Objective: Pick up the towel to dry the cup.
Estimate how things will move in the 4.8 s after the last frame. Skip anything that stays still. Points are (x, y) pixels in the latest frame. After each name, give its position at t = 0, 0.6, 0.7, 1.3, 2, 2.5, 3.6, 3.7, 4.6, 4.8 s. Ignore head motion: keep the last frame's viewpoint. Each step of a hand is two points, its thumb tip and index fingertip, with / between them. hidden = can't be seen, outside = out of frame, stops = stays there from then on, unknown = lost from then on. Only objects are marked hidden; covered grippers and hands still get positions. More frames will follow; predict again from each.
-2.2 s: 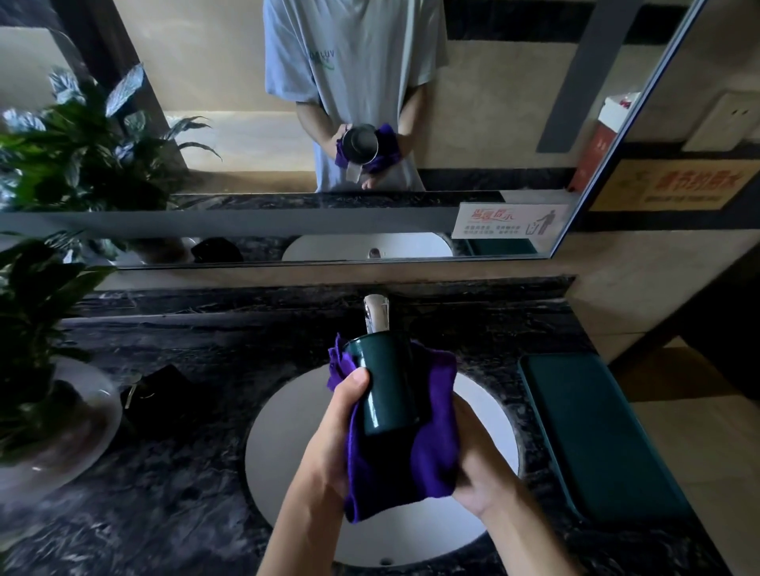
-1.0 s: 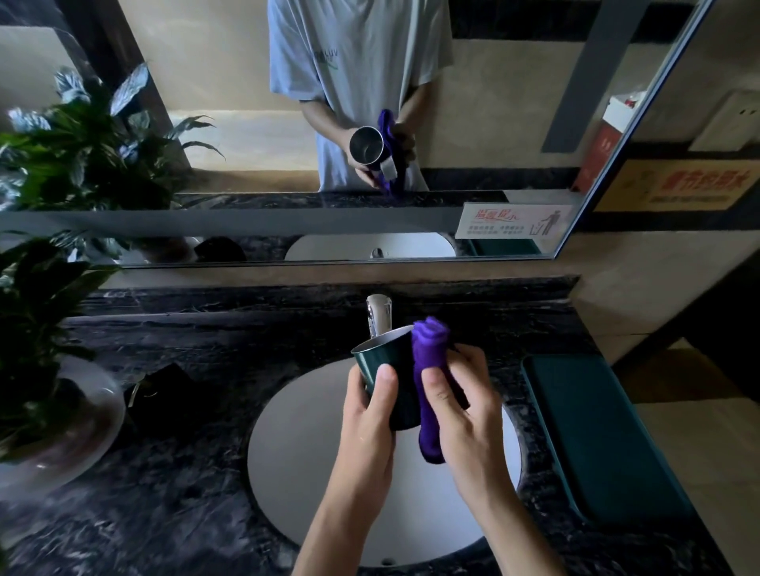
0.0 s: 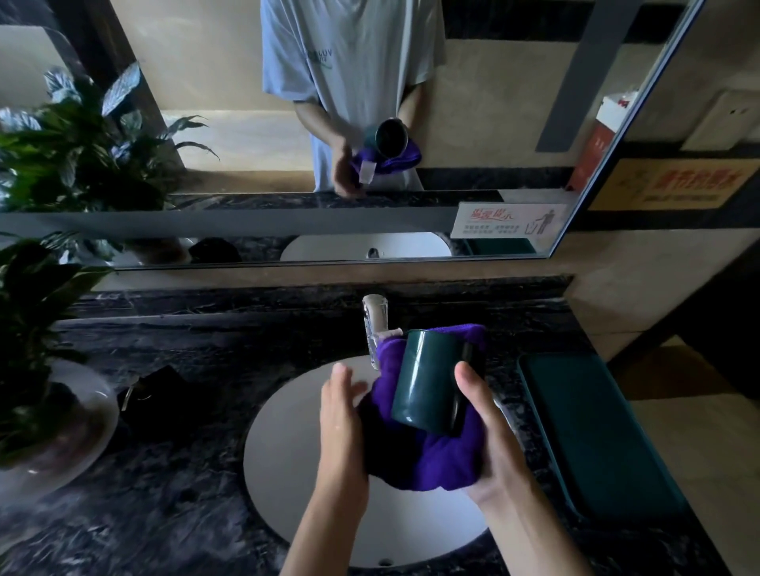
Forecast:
dark green cup: (430, 381) (420, 375) (419, 368) (435, 367) (435, 378) (464, 407) (448, 417) (448, 418) (474, 412) (475, 409)
purple towel: (422, 437) (399, 384) (389, 376) (388, 395) (383, 379) (401, 416) (385, 452) (385, 453) (414, 432) (410, 428)
left hand: (344, 356)/(368, 357) (394, 365)/(418, 349) (395, 358)/(416, 340) (401, 364)/(407, 326) (411, 377)/(400, 380) (392, 446)/(387, 383) (376, 413)/(395, 414) (379, 406)/(394, 388) (381, 381)/(419, 389) (391, 395)/(399, 368)
right hand: (444, 359)/(402, 352) (424, 360)/(430, 321) (434, 361)/(463, 308) (435, 364)/(465, 318) (398, 404)/(422, 361) (446, 375)/(428, 361) (442, 380)/(416, 372) (441, 382)/(415, 374) (468, 351)/(435, 371) (463, 351)/(430, 365)

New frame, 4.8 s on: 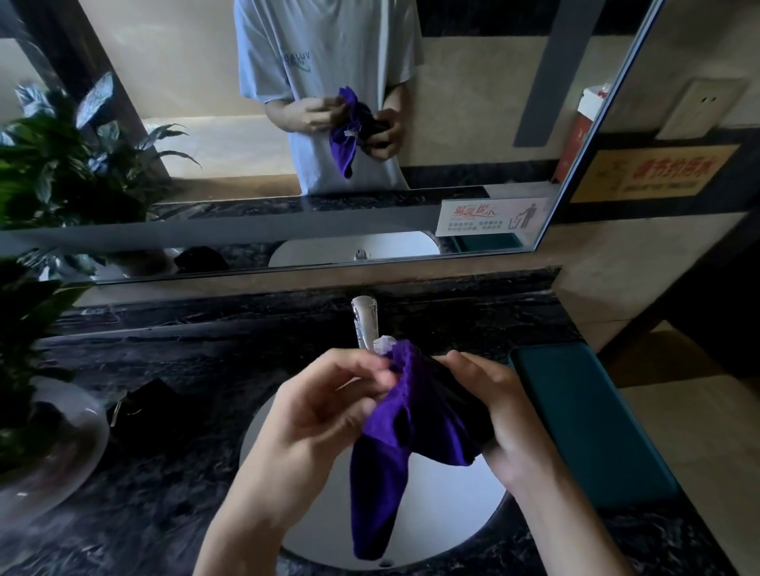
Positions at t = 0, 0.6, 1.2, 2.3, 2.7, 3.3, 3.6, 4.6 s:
dark green cup: (463, 407) (464, 416) (470, 410) (427, 385) (433, 400) (419, 404) (425, 409) (445, 417)
purple towel: (398, 430) (405, 416) (414, 404) (377, 419) (389, 424) (371, 427) (383, 429) (399, 432)
left hand: (378, 398)/(384, 371) (402, 390)/(406, 354) (458, 427)/(411, 421) (414, 411)/(402, 413) (433, 434)/(429, 431) (409, 427)/(422, 416) (420, 444)/(419, 421) (435, 458)/(428, 417)
right hand: (448, 350)/(419, 366) (438, 349)/(432, 387) (438, 344)/(424, 385) (419, 384)/(403, 336) (427, 352)/(408, 376) (411, 371)/(393, 364) (420, 357)/(412, 383) (438, 358)/(418, 380)

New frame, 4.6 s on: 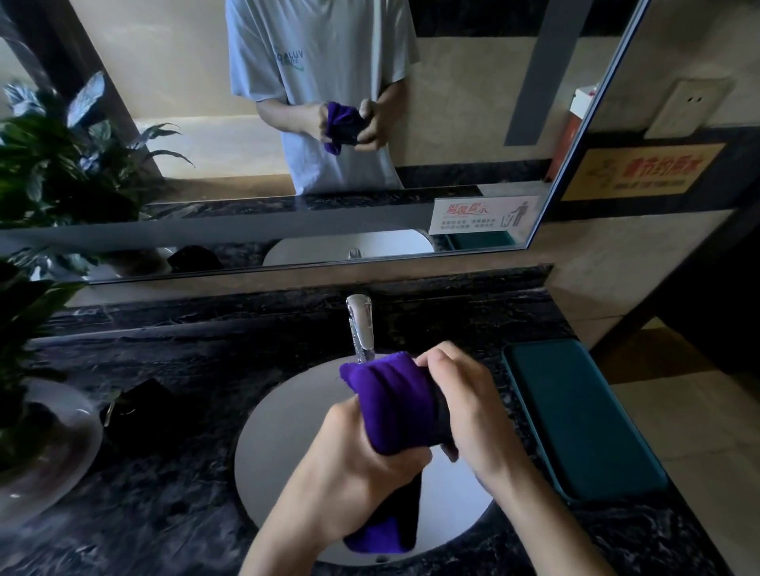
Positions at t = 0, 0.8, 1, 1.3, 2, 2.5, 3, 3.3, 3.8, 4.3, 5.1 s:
dark green cup: (437, 410) (418, 404) (446, 415) (425, 404) (439, 401) (432, 398) (435, 407) (426, 414) (440, 408) (429, 405) (424, 403)
purple towel: (392, 425) (359, 428) (401, 426) (371, 434) (393, 442) (393, 430) (401, 433) (378, 448) (392, 419) (381, 380) (388, 369)
left hand: (427, 450)/(420, 410) (405, 428)/(413, 401) (438, 449)/(458, 433) (419, 420)/(414, 397) (453, 472)/(442, 408) (431, 453)/(432, 412) (443, 456)/(431, 439) (421, 449)/(429, 421) (433, 403)/(423, 393) (350, 370)/(345, 357) (347, 369)/(358, 369)
right hand: (430, 352)/(411, 375) (411, 402)/(404, 363) (434, 359)/(424, 389) (423, 381)/(406, 353) (439, 370)/(426, 365) (430, 362)/(417, 368) (433, 358)/(422, 376) (416, 407)/(399, 369) (455, 375)/(429, 377) (442, 382)/(434, 369) (444, 372)/(430, 373)

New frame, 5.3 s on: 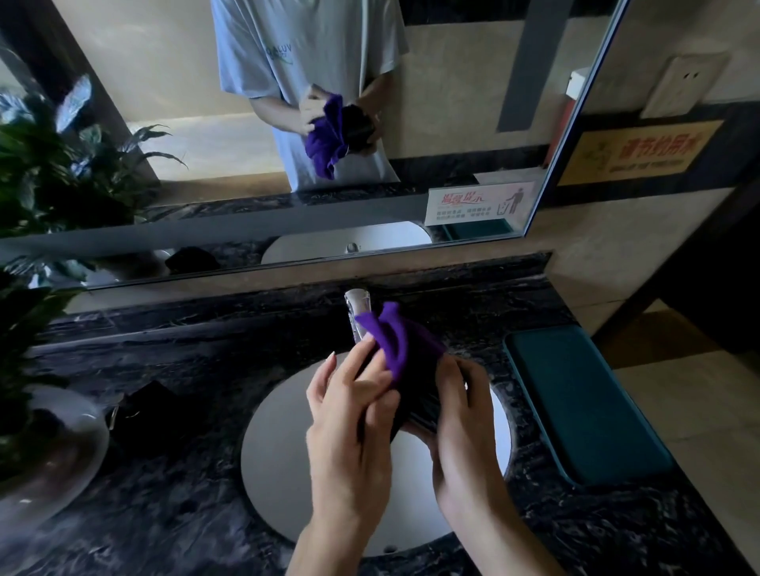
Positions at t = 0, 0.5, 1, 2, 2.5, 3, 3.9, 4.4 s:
dark green cup: (422, 394) (421, 390) (418, 379) (377, 391) (350, 390) (372, 385) (351, 374) (372, 374)
purple towel: (400, 354) (386, 346) (357, 406) (317, 381) (406, 428) (413, 391) stops
left hand: (388, 381)/(393, 375) (376, 417)/(396, 357) (337, 394)/(325, 391) (336, 377)/(344, 350) (349, 391)/(382, 366) (367, 391)/(364, 358) (360, 373)/(366, 363) (385, 383)/(368, 354)
right hand: (440, 357)/(428, 362) (421, 352)/(429, 358) (436, 355)/(440, 362) (374, 418)/(388, 375) (435, 399)/(428, 407) (408, 455)/(391, 398) (415, 429)/(405, 397) (394, 387)/(393, 375)

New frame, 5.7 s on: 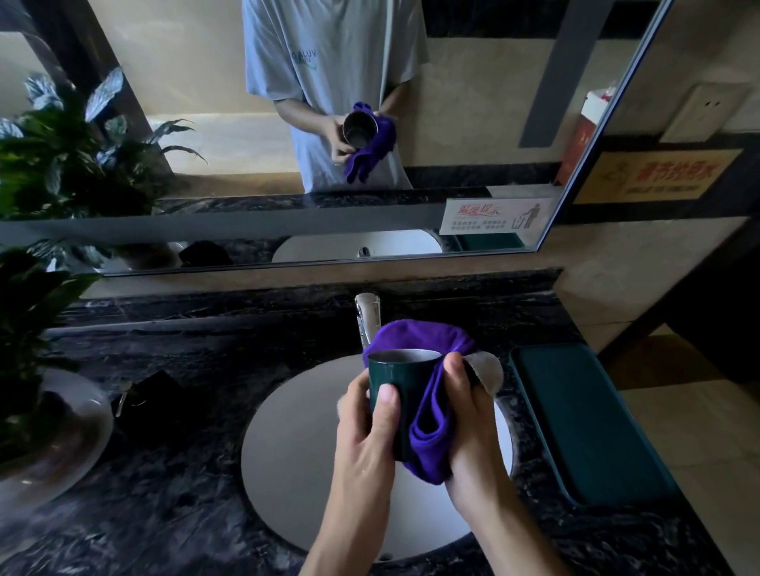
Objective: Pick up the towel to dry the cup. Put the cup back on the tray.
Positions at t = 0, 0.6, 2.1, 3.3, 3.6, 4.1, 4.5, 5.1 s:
dark green cup: (401, 398) (446, 451) (500, 511) (440, 535) (472, 523) (555, 491) (609, 417) (603, 402)
purple towel: (431, 394) (475, 458) (537, 545) (507, 561) outside outside stops
left hand: (392, 386)/(400, 365) (461, 438)/(456, 426) (540, 525)/(504, 497) (450, 522)/(443, 509) (498, 531)/(467, 499) (576, 523)/(534, 465) (567, 555)/(529, 491) (557, 548)/(525, 493)
right hand: (445, 350)/(408, 362) (493, 402)/(445, 405) (552, 481)/(498, 479) outside/(483, 562) outside/(492, 555) (552, 518)/(553, 464) (590, 431)/(613, 401) (588, 417)/(614, 390)

